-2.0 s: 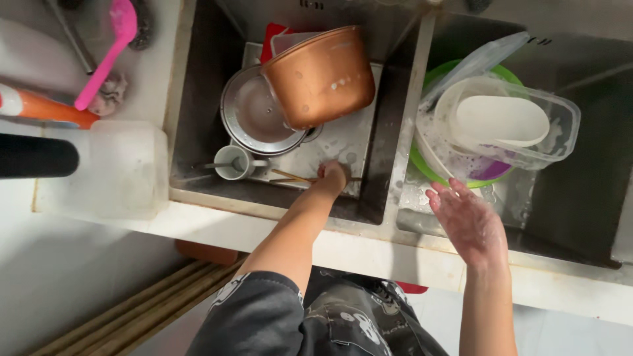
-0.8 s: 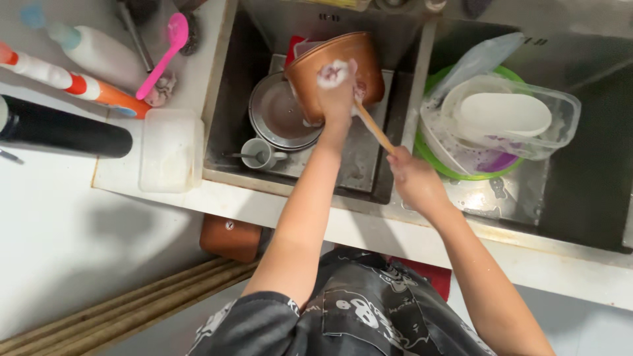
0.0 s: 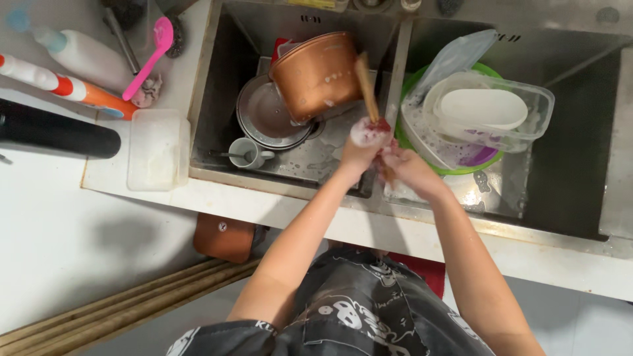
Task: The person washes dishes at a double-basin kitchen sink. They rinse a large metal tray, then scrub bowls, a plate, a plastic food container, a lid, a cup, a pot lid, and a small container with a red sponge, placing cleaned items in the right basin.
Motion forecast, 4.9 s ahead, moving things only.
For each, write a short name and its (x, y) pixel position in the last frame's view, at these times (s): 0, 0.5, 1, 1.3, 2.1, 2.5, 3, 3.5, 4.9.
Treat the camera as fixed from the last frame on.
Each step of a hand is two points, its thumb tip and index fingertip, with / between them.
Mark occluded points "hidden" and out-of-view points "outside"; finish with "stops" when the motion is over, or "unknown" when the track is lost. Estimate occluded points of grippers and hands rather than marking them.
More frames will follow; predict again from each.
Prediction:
wooden chopsticks (bunch): (373, 111) (529, 110) (468, 154) (486, 147) (451, 151) (444, 144) (459, 157) stops
red mesh sponge: (375, 130) (381, 144) (352, 117) (304, 127) (315, 156) (318, 165) (340, 165) (378, 120) (388, 121)
metal spoon: (230, 154) (230, 154) (230, 154) (230, 154) (281, 167) (315, 156) (381, 133) hidden (395, 91)
white mug: (245, 152) (245, 152) (245, 152) (245, 152) (320, 156) (345, 158) (339, 155) (333, 151) (333, 151)
left hand: (392, 130)/(383, 125) (387, 149)/(388, 142) (343, 91)/(350, 101) (283, 95)/(288, 101) (321, 179)/(315, 175) (346, 176)/(341, 173) (365, 157)/(363, 149) (367, 111)/(362, 100) (398, 121)/(388, 116)
right hand: (388, 149)/(381, 152) (546, 96)/(537, 95) (440, 154)/(431, 146) (455, 138)/(458, 130) (468, 161)/(468, 153) (454, 163)/(453, 154) (387, 149)/(377, 148) (375, 153)/(376, 148) (387, 152)/(390, 146)

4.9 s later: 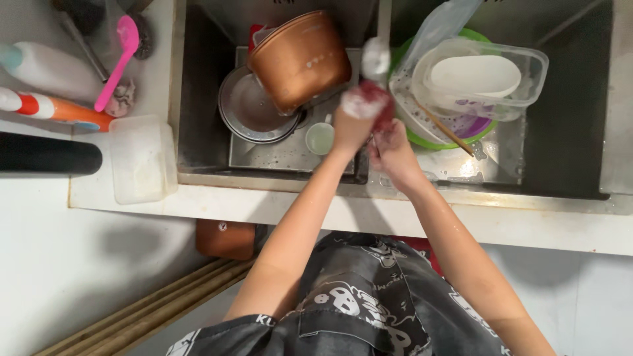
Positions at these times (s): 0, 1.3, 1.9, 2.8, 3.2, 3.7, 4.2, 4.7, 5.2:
red mesh sponge: (373, 102) (318, 133) (309, 109) (374, 112) (384, 124) (381, 129) hidden hidden hidden
white mug: (320, 138) (328, 151) (350, 128) (387, 116) (381, 127) (374, 123) (349, 138) (383, 115) (422, 120)
left hand: (383, 102)/(373, 97) (322, 142)/(319, 139) (322, 123)/(316, 97) (374, 125)/(376, 107) (379, 130)/(382, 120) (371, 132)/(369, 130) (373, 146)/(379, 140) (385, 138)/(404, 127) (431, 157)/(435, 136)
right hand: (375, 134)/(377, 127) (492, 159)/(487, 152) (367, 114)/(358, 116) (387, 144)/(396, 125) (384, 148)/(396, 138) (373, 150)/(390, 145) (351, 163)/(348, 162) (402, 130)/(403, 131) (448, 134)/(448, 126)

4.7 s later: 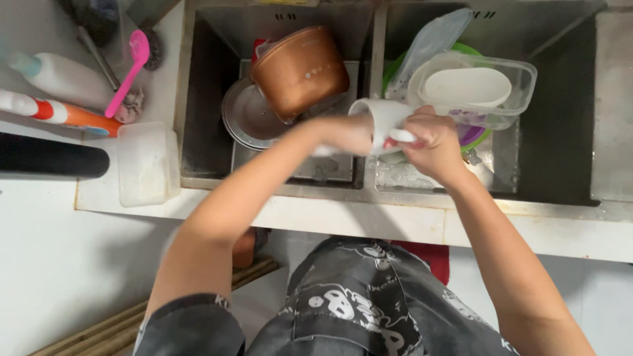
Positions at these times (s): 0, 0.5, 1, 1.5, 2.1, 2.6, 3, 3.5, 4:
red mesh sponge: hidden hidden (436, 139) (427, 122) (408, 115) (408, 91) (404, 54) (405, 48) (447, 127)
white mug: (381, 126) (420, 130) (452, 126) (432, 138) (469, 110) (437, 115) (447, 133) (455, 125) (443, 140)
left hand: (383, 148)/(401, 137) (426, 165)/(430, 145) (442, 149)/(436, 136) (425, 116)/(436, 104) (442, 133)/(423, 85) (422, 102)/(420, 74) (430, 47)/(426, 32) (406, 65)/(386, 18) (452, 149)/(448, 106)
right hand: (399, 140)/(399, 140) (443, 144)/(442, 136) (471, 143)/(469, 136) (449, 154)/(451, 150) (459, 144)/(471, 163) (436, 138)/(443, 142) (459, 158)/(468, 165) (460, 155)/(471, 165) (444, 151)/(447, 155)

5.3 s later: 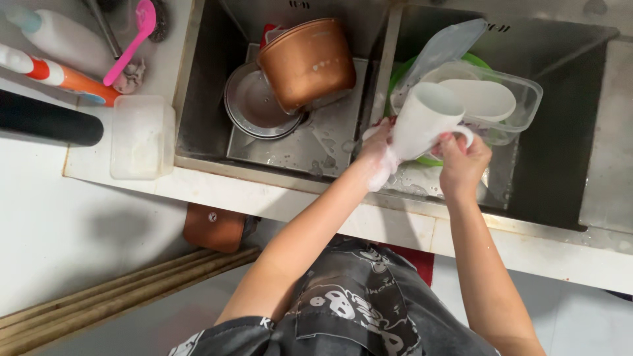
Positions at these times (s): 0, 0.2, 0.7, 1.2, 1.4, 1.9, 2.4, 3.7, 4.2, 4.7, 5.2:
red mesh sponge: (388, 125) (392, 128) (261, 122) (255, 123) (240, 102) (228, 81) (393, 94) (348, 111) (359, 95) (350, 110) (378, 133)
white mug: (426, 119) (462, 90) (478, 107) (475, 94) stops
round metal pot lid: (263, 101) (263, 101) (263, 101) (262, 95) (246, 85) (231, 58) (381, 112) (367, 134) (359, 129) (354, 121) (354, 119)
left hand: (388, 119)/(404, 122) (376, 114)/(397, 120) (258, 107)/(256, 106) (253, 102)/(252, 101) (241, 92)/(237, 98) (226, 79)/(224, 72) (413, 126)/(401, 95) (354, 118)/(352, 102) (367, 124)/(371, 113) (361, 131)/(358, 123) (390, 145)/(389, 132)
right hand: (447, 129)/(452, 143) (487, 97)/(483, 100) (518, 88)/(504, 84) (517, 148)/(506, 140) (486, 139)/(478, 135) (366, 127)/(382, 79) (416, 134)/(419, 123) (401, 138)/(400, 139) (408, 129)/(404, 140) (403, 118)/(401, 131) (418, 121)/(402, 129)

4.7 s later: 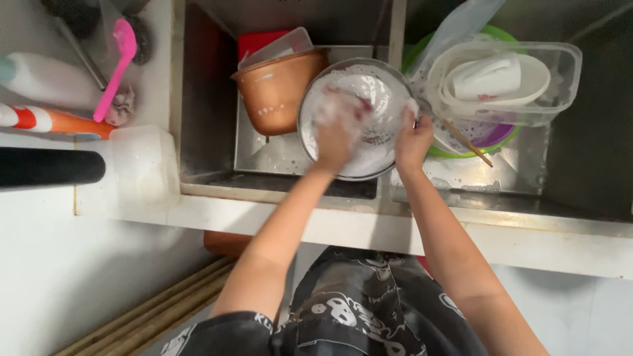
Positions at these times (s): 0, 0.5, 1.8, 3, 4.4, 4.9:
red mesh sponge: (352, 106) (384, 127) (327, 109) (340, 63) (327, 67) (316, 106)
round metal pot lid: (357, 120) (357, 118) (363, 113) (360, 116) (370, 122) (368, 101)
left hand: (366, 127)/(362, 118) (398, 138)/(396, 125) (352, 123)/(346, 112) (356, 60)/(347, 52) (343, 70)/(327, 75) (336, 116)/(325, 107)
right hand: (409, 107)/(409, 119) (426, 109)/(409, 118) (398, 109)/(402, 107) (414, 104)/(406, 108) (438, 109)/(419, 111) (434, 107)/(431, 94)

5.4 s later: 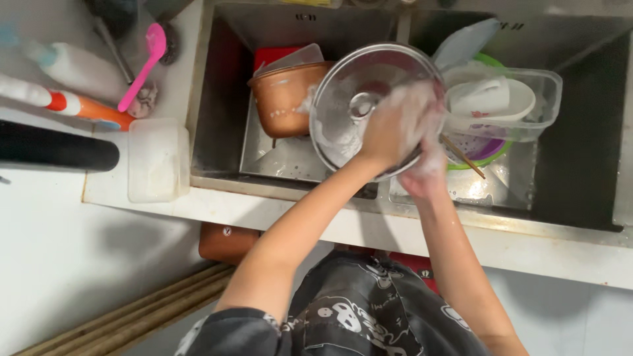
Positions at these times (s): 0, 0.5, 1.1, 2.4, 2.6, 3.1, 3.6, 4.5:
red mesh sponge: (420, 107) (418, 101) (297, 81) (289, 112) (290, 93) (393, 152) (416, 148) (385, 141)
round metal pot lid: (377, 112) (383, 138) (501, 101) (468, 103) stops
copper-coloured rice cooker pot: (287, 99) (287, 99) (302, 99) (311, 137) stops
red rectangular container lid: (273, 56) (273, 56) (273, 56) (303, 106) (317, 70) (383, 137) (380, 142) (380, 141)
left hand: (427, 114)/(427, 99) (412, 112)/(422, 89) (309, 75)/(293, 53) (298, 102)/(291, 96) (287, 79)/(288, 82) (398, 143)/(392, 134) (409, 145)/(413, 134) (397, 150)/(399, 142)
right hand: (435, 121)/(410, 107) (431, 155)/(424, 128) (520, 123)/(529, 110) (451, 158)/(457, 144) (421, 142)/(428, 126) (426, 144)/(420, 140) (421, 155)/(412, 147) (415, 146)/(407, 136)

